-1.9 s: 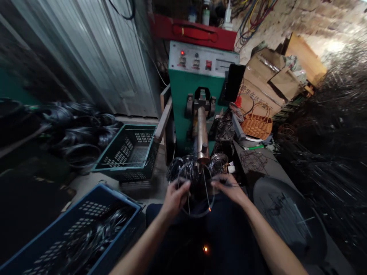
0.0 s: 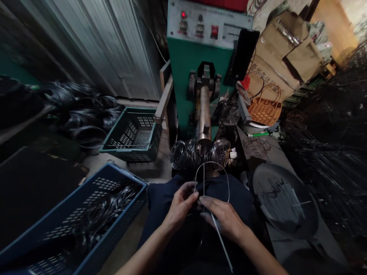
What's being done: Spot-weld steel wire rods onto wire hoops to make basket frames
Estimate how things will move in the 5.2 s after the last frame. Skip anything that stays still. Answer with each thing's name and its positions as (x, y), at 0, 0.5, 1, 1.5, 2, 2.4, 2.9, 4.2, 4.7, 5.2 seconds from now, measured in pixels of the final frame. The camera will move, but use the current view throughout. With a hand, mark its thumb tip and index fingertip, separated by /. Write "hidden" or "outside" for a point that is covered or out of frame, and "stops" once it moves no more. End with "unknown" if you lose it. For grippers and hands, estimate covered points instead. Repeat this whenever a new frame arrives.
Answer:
steel wire hoop: (212, 186) (213, 180) (214, 179) (215, 178) (214, 175) (206, 145) (206, 141) (190, 190) (192, 189) (195, 185)
bunch of thin steel rods: (221, 238) (223, 232) (224, 230) (226, 230) (228, 226) (222, 182) (221, 178) (231, 247) (232, 248) (234, 243)
thin steel rod: (204, 182) (204, 178) (205, 176) (205, 176) (205, 174) (198, 143) (198, 139) (180, 190) (182, 189) (185, 186)
thin steel rod: hidden hidden hidden hidden hidden hidden hidden (196, 186) (203, 184) (205, 180)
left hand: (199, 193)/(197, 185) (200, 190)/(197, 184) (201, 189)/(199, 183) (202, 189)/(200, 183) (202, 183)/(199, 178) (197, 150)/(193, 148) (197, 145)/(193, 143) (186, 183)/(180, 185) (187, 182)/(181, 183) (189, 178)/(183, 180)
right hand: (205, 216)/(199, 200) (205, 209)/(198, 195) (208, 206)/(200, 194) (209, 206)/(202, 194) (208, 201)/(201, 189) (207, 163)/(208, 163) (207, 157)/(206, 159) (209, 213)/(199, 206) (211, 210)/(201, 206) (210, 207)/(204, 201)

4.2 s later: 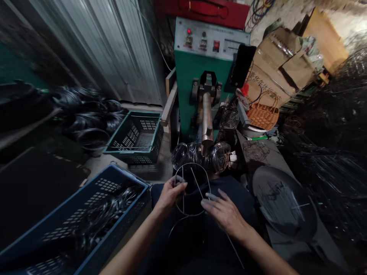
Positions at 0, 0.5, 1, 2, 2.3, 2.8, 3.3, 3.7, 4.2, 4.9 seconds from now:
steel wire hoop: (192, 189) (194, 188) (197, 185) (197, 181) (197, 176) (194, 147) (193, 145) (202, 182) (222, 158) (220, 158)
steel wire hoop: (186, 239) (186, 239) (186, 239) (186, 239) (186, 239) hidden hidden hidden hidden (187, 220)
bunch of thin steel rods: (232, 244) (233, 244) (235, 240) (236, 235) (235, 227) (227, 195) (221, 172) (217, 159) (248, 168) (233, 185)
thin steel rod: (183, 189) (185, 188) (187, 185) (188, 181) (189, 177) (187, 147) (186, 145) (194, 181) hidden hidden
thin steel rod: (198, 186) (205, 183) (206, 180) (207, 178) (208, 175) (209, 177) (210, 178) (211, 179) hidden hidden
left hand: (188, 183)/(182, 185) (189, 181)/(184, 183) (191, 178)/(186, 180) (192, 174)/(186, 177) (193, 171)/(187, 173) (190, 144)/(185, 145) (189, 141)/(185, 143) (198, 173)/(192, 174) (226, 162)/(222, 161) (173, 216)/(181, 207)
right hand: (210, 212)/(201, 204) (212, 208)/(203, 204) (212, 205)/(206, 200) (212, 200)/(207, 196) (212, 197)/(207, 192) (208, 144)/(209, 149) (208, 140)/(208, 148) (220, 164)/(219, 170) (253, 175)/(245, 177) (235, 193)/(234, 185)

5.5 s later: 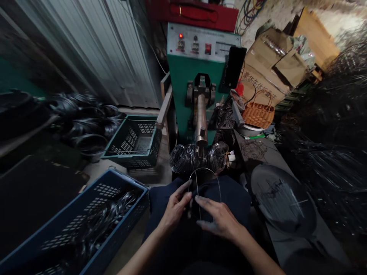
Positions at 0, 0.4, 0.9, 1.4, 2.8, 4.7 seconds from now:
steel wire hoop: (205, 192) (209, 188) (212, 185) (212, 179) (202, 146) (193, 191)
bunch of thin steel rods: (198, 192) (201, 190) (203, 187) (204, 181) (197, 145) hidden
left hand: (192, 193)/(190, 181) (196, 189)/(195, 178) (197, 187)/(197, 176) (198, 182)/(198, 172) (195, 144)/(194, 141) (194, 186)/(188, 186)
right hand: (201, 225)/(195, 199) (206, 218)/(197, 195) (207, 211)/(199, 190) (210, 207)/(199, 186) (206, 159)/(209, 159) (262, 193)/(262, 195)

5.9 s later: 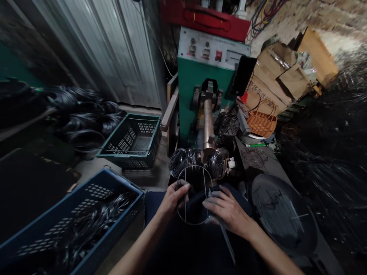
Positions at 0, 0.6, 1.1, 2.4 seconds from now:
steel wire hoop: (194, 195) (195, 189) (193, 160) hidden
bunch of thin steel rods: (226, 238) (227, 230) (225, 191) (230, 192)
left hand: (190, 185)/(187, 190) (191, 180)/(188, 184) (191, 156)/(187, 158) (167, 163)/(163, 162)
right hand: (208, 221)/(203, 205) (210, 212)/(204, 199) (215, 175)/(212, 166) (223, 198)/(221, 199)

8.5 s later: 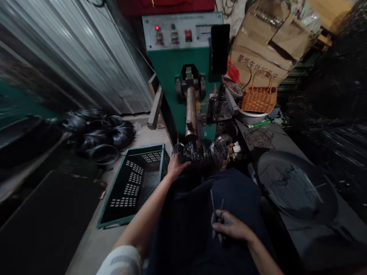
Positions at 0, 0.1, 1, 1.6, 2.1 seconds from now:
bunch of thin steel rods: (217, 212) (216, 209) (212, 201) (216, 200) (217, 199)
right hand: (212, 227)/(214, 225) (212, 224)/(213, 223) (210, 213)/(209, 213) (213, 212)/(213, 213) (214, 211)/(214, 213)

